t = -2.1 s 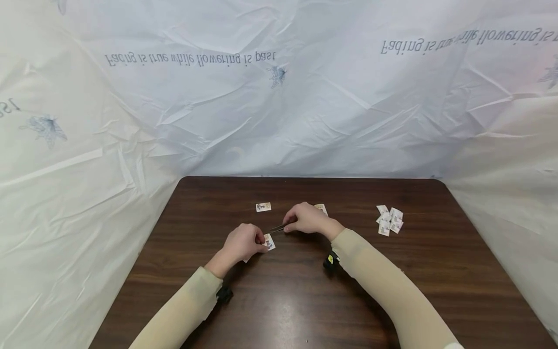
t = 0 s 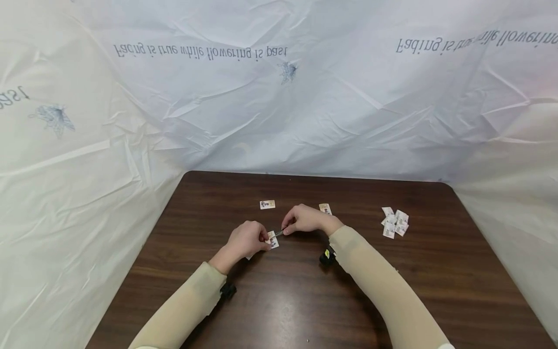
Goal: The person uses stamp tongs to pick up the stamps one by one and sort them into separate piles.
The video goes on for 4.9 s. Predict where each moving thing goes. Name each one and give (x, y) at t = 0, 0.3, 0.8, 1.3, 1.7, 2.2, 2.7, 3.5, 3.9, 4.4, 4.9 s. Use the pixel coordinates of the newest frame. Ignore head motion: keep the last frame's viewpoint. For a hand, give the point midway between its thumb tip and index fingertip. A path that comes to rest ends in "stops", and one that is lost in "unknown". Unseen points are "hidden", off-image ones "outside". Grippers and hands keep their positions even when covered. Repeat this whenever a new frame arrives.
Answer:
metal stamp tongs: (279, 234) (280, 234) (284, 238) (284, 236) (283, 238) (284, 238) (284, 238) (283, 238) (284, 238) (299, 235) (313, 233)
white and orange portrait stamp: (273, 239) (272, 239) (272, 239) (273, 240) (273, 239) (273, 240) (273, 240) (273, 240) (274, 240) (286, 234) (299, 230)
left hand: (271, 248) (270, 248) (270, 247) (271, 248) (271, 247) (270, 247) (270, 248) (270, 247) (272, 246) (282, 241) (294, 237)
right hand: (284, 233) (285, 235) (287, 241) (287, 241) (288, 241) (289, 241) (289, 242) (289, 242) (290, 242) (304, 239) (319, 237)

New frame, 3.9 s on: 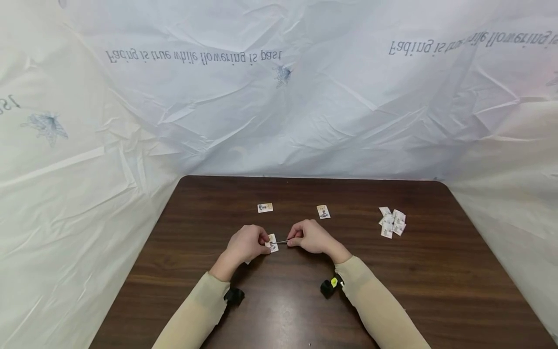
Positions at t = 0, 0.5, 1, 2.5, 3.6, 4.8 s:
metal stamp tongs: (282, 241) (297, 238) (311, 235) (336, 225) (344, 221) (346, 217)
white and orange portrait stamp: (272, 243) (284, 238) (298, 233) (322, 221) (331, 217) (333, 211)
left hand: (270, 250) (280, 244) (292, 239) (246, 238) stops
right hand: (289, 245) (303, 241) (317, 239) (342, 228) (350, 224) (352, 221)

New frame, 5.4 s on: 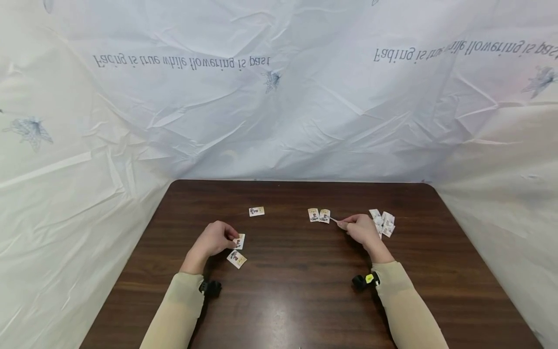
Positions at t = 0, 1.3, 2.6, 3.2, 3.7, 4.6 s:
metal stamp tongs: (337, 221) (338, 218) (307, 228) (272, 236) (255, 234) (251, 235)
right hand: (343, 225) (345, 221) (313, 231) (278, 239) (259, 237) (254, 237)

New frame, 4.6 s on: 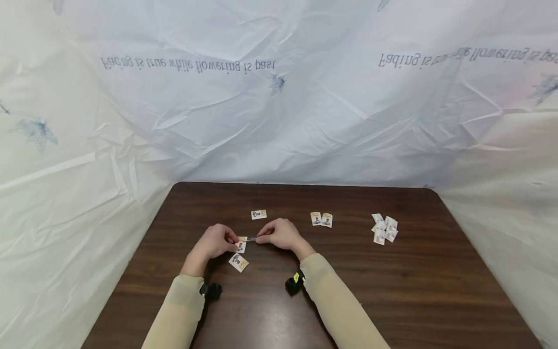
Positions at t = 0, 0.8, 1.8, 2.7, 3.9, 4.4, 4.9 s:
metal stamp tongs: (254, 238) (253, 242) (252, 244) (252, 245) (258, 237) (271, 235) (287, 233)
white and orange portrait stamp: (241, 244) (241, 245) (240, 245) (241, 246) (248, 235) (259, 232) (275, 231)
left hand: (237, 248) (237, 248) (237, 249) (237, 250) (245, 239) (252, 239) (257, 248)
right hand: (257, 240) (255, 243) (255, 246) (255, 248) (262, 240) (274, 238) (291, 238)

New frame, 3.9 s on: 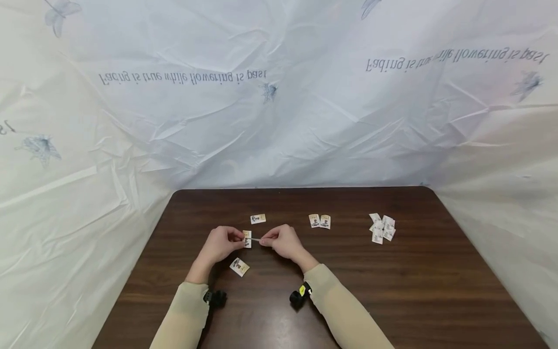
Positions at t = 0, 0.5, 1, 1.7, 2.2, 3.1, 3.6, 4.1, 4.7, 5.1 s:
metal stamp tongs: (257, 240) (269, 238) (285, 236) (308, 235) (323, 232) (345, 230) (345, 230) (346, 232) stops
white and orange portrait stamp: (247, 239) (257, 236) (273, 234) (295, 232) (311, 228) (333, 225) stops
left hand: (244, 243) (251, 243) (256, 251) (250, 262) (244, 265) (239, 270) stops
right hand: (260, 243) (272, 241) (289, 241) (312, 239) (329, 236) (351, 233) (352, 234) (353, 236) (359, 238) (359, 236)

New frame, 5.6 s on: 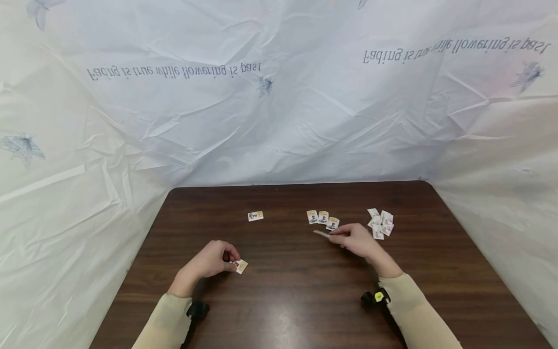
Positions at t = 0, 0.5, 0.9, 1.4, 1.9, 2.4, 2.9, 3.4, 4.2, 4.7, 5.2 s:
metal stamp tongs: (324, 235) (265, 269) (259, 271) (255, 273) (252, 271) (251, 271) (263, 262) (300, 259) (304, 258) (304, 254) (299, 261)
white and orange portrait stamp: (240, 266) (240, 265) (240, 265) (240, 266) (240, 266) (240, 264) (246, 258) (283, 267) (289, 263) stops
left hand: (237, 268) (237, 268) (237, 268) (237, 267) (237, 267) (237, 267) (242, 263) (277, 259) (290, 267) stops
right hand: (332, 239) (273, 274) (263, 276) (258, 280) (256, 280) (254, 279) (268, 265) (307, 259) (312, 256) (312, 257) (305, 267)

